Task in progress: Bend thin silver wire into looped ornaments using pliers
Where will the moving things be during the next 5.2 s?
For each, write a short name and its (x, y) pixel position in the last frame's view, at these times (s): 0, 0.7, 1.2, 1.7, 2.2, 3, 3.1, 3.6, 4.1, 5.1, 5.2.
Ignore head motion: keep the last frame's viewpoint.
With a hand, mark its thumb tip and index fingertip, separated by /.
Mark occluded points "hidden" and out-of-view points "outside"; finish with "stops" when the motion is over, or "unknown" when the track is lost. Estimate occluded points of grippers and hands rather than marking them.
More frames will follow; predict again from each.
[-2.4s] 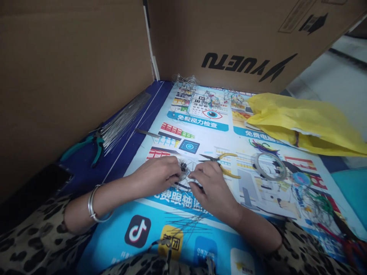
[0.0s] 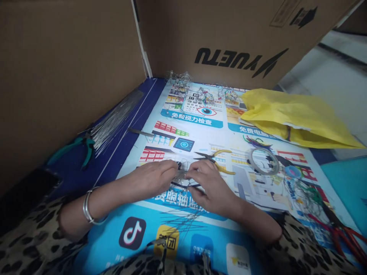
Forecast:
looped silver wire ornament: (182, 175) (184, 174) (183, 174) (181, 173) (179, 175) (180, 174) (179, 174) (176, 173) stops
left hand: (167, 178)/(173, 178) (169, 178)/(179, 176) (170, 179)/(180, 179) (169, 179)/(178, 172) (170, 177)/(175, 169) (171, 178)/(176, 171) (169, 178)/(177, 171) (158, 166)/(173, 164) (162, 173)/(179, 172) (160, 177)/(168, 180) (159, 177)/(167, 180)

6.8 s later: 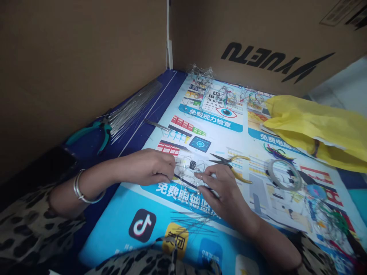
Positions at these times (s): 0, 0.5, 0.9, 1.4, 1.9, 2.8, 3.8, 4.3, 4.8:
looped silver wire ornament: (187, 171) (187, 172) (188, 171) (190, 171) (194, 172) (194, 176) (193, 174) stops
left hand: (171, 180)/(169, 184) (173, 186)/(173, 192) (175, 177)/(176, 180) (180, 174)/(183, 176) (187, 177)/(190, 178) (185, 176)/(188, 180) (185, 178)/(190, 178) stops
right hand: (203, 185)/(196, 176) (203, 184)/(195, 176) (202, 185)/(195, 176) (202, 185)/(195, 176) (202, 185)/(194, 175) (200, 185)/(198, 183) (200, 185)/(194, 176) stops

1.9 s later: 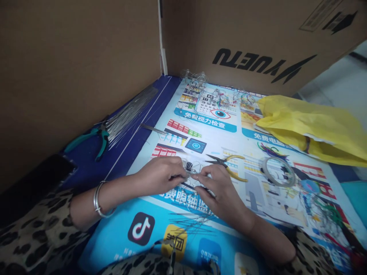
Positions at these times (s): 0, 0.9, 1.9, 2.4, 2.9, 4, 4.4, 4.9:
left hand: (183, 178)/(187, 180) (182, 178)/(184, 181) (182, 179)/(186, 179) (181, 179)/(186, 180) (182, 179)/(187, 179) (186, 180)/(188, 178) (189, 176)/(192, 178) (188, 171)/(193, 171)
right hand: (199, 185)/(190, 177) (197, 185)/(194, 184) (197, 186)/(190, 177) (198, 186)/(191, 179) (198, 185)/(192, 177) (196, 185)/(193, 178) (195, 183)/(192, 176) (195, 180)/(192, 171)

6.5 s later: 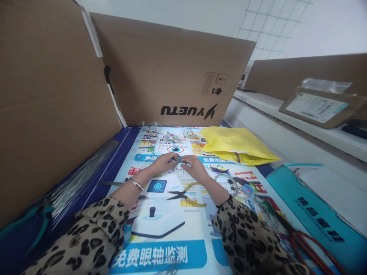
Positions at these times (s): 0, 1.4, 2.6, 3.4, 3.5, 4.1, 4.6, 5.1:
silver wire ornament with wheel-like loops: hidden hidden (149, 153) (159, 178) (157, 184) (157, 206) (150, 206) (146, 209)
left hand: (175, 163)/(177, 162) (169, 157)/(175, 160) (145, 160)/(145, 158) (146, 179)/(151, 177) (146, 184)/(151, 184) (142, 223)/(156, 210) (139, 235)/(146, 200) (128, 219)/(141, 210)
right hand: (182, 165)/(179, 162) (190, 162)/(184, 160) (190, 161)/(184, 160) (189, 177)/(184, 176) (189, 192)/(183, 188) (188, 205)/(180, 198) (166, 212)/(159, 207) (164, 208)/(158, 205)

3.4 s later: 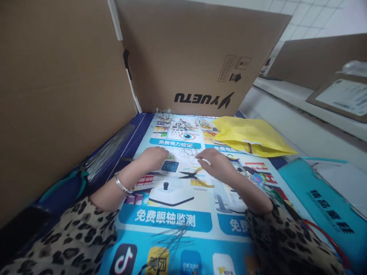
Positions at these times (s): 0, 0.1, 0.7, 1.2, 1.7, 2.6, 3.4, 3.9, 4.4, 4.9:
silver wire ornament with wheel-like loops: (171, 159) (169, 164) (170, 181) (163, 180) (160, 182) (163, 179) (159, 182) (163, 185) (163, 186) (165, 184)
left hand: (160, 158)/(164, 158) (160, 163)/(164, 163) (157, 192)/(168, 184) (154, 201)/(160, 175) (146, 188)/(156, 182) (152, 184)/(156, 181) (149, 186)/(156, 184) (158, 183)/(154, 185) (158, 182)/(159, 176) (154, 175)/(155, 167)
right hand: (200, 159)/(195, 159) (199, 172)/(194, 169) (198, 184)/(190, 177) (177, 187)/(171, 183) (175, 183)/(170, 180) (177, 182)/(169, 180) (172, 183)/(163, 181) (169, 181)/(169, 181) (171, 178)/(170, 178) (183, 173)/(183, 167)

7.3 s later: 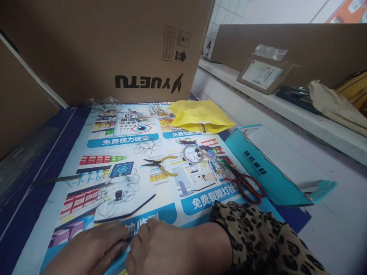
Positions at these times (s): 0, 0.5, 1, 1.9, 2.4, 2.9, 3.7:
bunch of short straight wires: (122, 251) (119, 272) (134, 260) stops
right hand: (136, 269)/(142, 260) (136, 261)/(146, 262) (141, 248)/(146, 255) (143, 240)/(142, 233) (143, 215)/(142, 216) (151, 198)/(149, 202) (137, 195)/(143, 192)

